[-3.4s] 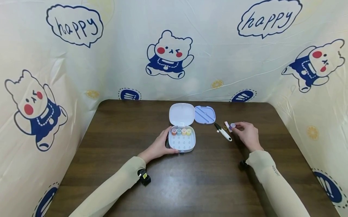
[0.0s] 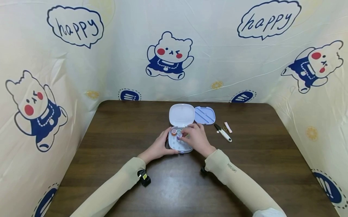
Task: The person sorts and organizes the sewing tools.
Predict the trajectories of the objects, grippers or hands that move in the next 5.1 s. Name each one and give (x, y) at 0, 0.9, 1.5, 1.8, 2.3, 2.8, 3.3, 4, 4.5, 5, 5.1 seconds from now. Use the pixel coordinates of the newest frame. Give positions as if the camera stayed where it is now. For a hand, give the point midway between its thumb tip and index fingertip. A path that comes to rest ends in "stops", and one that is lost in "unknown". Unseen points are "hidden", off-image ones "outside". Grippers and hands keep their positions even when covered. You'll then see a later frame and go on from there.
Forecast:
right hand: (176, 137) (170, 138) (171, 137) (171, 136) (175, 134) (189, 129) (202, 122) (203, 118) stops

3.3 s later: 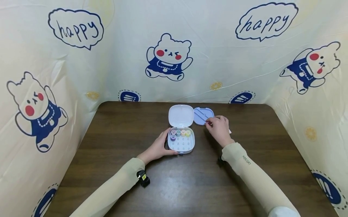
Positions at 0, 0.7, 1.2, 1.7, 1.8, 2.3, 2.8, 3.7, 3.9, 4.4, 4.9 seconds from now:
lavender divider tray: (204, 116) (204, 116) (204, 116) (204, 117) (204, 117) (205, 120) (206, 125) (203, 135) (199, 136) (188, 138) (182, 139)
right hand: (201, 123) (202, 119) (202, 119) (203, 120) (203, 120) (204, 122) (205, 128) (203, 138) (199, 139) (188, 141) (183, 142)

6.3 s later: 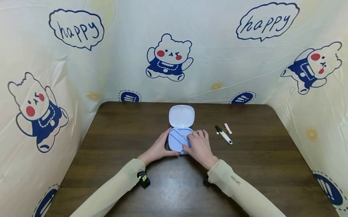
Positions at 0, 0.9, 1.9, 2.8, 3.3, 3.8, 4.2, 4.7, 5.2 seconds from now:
right hand: (180, 142) (186, 140) (215, 132) (226, 131) (226, 132) (226, 132) (227, 132) (225, 132) (222, 132)

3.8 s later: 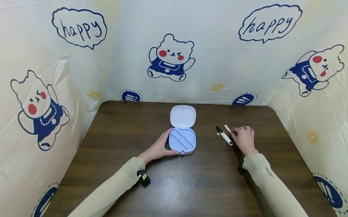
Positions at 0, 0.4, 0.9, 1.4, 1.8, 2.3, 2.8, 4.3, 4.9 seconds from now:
pink and white needle tube: (228, 129) (229, 129) (227, 129) (223, 129) (220, 130) (216, 129) (211, 129) (190, 132) (186, 131)
right hand: (226, 133) (228, 133) (226, 132) (223, 133) (220, 133) (215, 132) (210, 133) (189, 135) (185, 133)

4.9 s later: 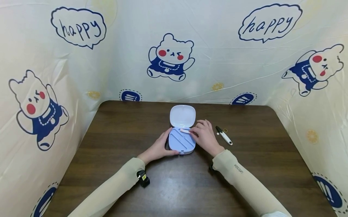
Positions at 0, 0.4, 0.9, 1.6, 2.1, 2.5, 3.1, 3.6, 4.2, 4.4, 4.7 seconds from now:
right hand: (185, 133) (185, 133) (185, 133) (199, 132) (212, 130) (220, 130) (221, 130) (221, 131) (222, 131) (220, 131) (216, 132)

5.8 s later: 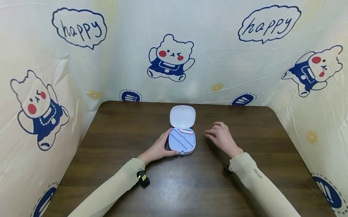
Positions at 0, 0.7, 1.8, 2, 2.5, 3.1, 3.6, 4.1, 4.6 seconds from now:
gold thimble ring: (206, 133) (195, 135) (189, 137) stops
right hand: (201, 134) (190, 137) (184, 138) (185, 138) (195, 136) (212, 134) stops

